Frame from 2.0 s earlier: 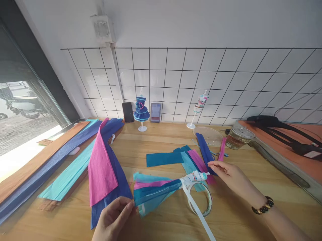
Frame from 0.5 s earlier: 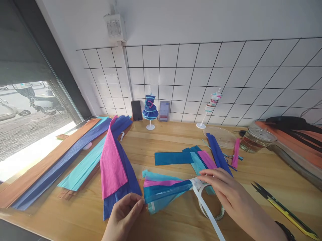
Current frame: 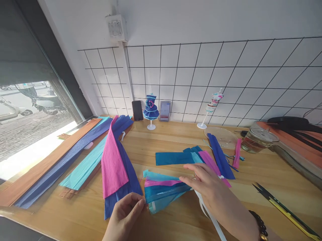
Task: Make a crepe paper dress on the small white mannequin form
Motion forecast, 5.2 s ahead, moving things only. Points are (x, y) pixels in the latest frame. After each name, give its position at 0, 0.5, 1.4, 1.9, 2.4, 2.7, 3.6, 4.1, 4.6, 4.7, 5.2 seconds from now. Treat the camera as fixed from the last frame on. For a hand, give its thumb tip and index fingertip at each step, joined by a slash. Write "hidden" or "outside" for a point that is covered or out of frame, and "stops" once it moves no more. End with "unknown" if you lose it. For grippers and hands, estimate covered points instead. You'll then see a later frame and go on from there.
short wide pink crepe paper strip: (213, 166) (213, 166) (213, 166) (213, 166) (213, 166) (213, 166) (213, 166) (208, 157) (206, 157) (207, 157) (201, 151)
left hand: (145, 198)/(146, 209) (146, 198)/(146, 207) (144, 196)/(146, 200) (141, 194)/(143, 193) (144, 194)/(137, 180) (148, 198)/(137, 179) (146, 197)/(137, 179) (145, 199)/(135, 179) (144, 199)/(137, 180) stops
right hand: (204, 185)/(179, 180) (206, 186)/(185, 184) (204, 188)/(196, 181) (203, 189)/(195, 183) (204, 189)/(195, 183) (212, 181)/(203, 176) (220, 166)/(214, 162) (204, 160)/(203, 153) (202, 158)/(203, 154) (204, 157)/(205, 153) (209, 161)/(199, 156)

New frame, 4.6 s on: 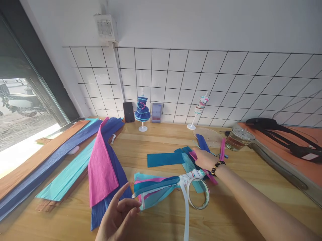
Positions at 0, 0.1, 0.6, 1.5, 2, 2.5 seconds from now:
short wide pink crepe paper strip: (194, 157) (196, 156) (187, 150) (108, 231) outside outside
left hand: (135, 204)/(128, 185) (135, 204)/(128, 185) (135, 203)/(128, 184) (121, 196)/(121, 194) (126, 234)/(125, 239) (128, 236)/outside
right hand: (192, 158)/(192, 154) (194, 157)/(194, 153) (197, 161)/(188, 156) (160, 198)/(149, 195) (185, 211)/(169, 196) outside/(156, 240)

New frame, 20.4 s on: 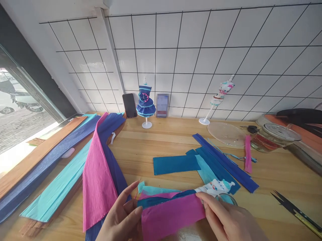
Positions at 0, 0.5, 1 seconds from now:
short wide pink crepe paper strip: (173, 216) (172, 217) (166, 222)
left hand: (143, 201)/(138, 184) (146, 206)/(142, 183) (145, 208)/(144, 185)
right hand: (212, 206)/(199, 197) (208, 202)/(196, 190) (190, 224)/(178, 203)

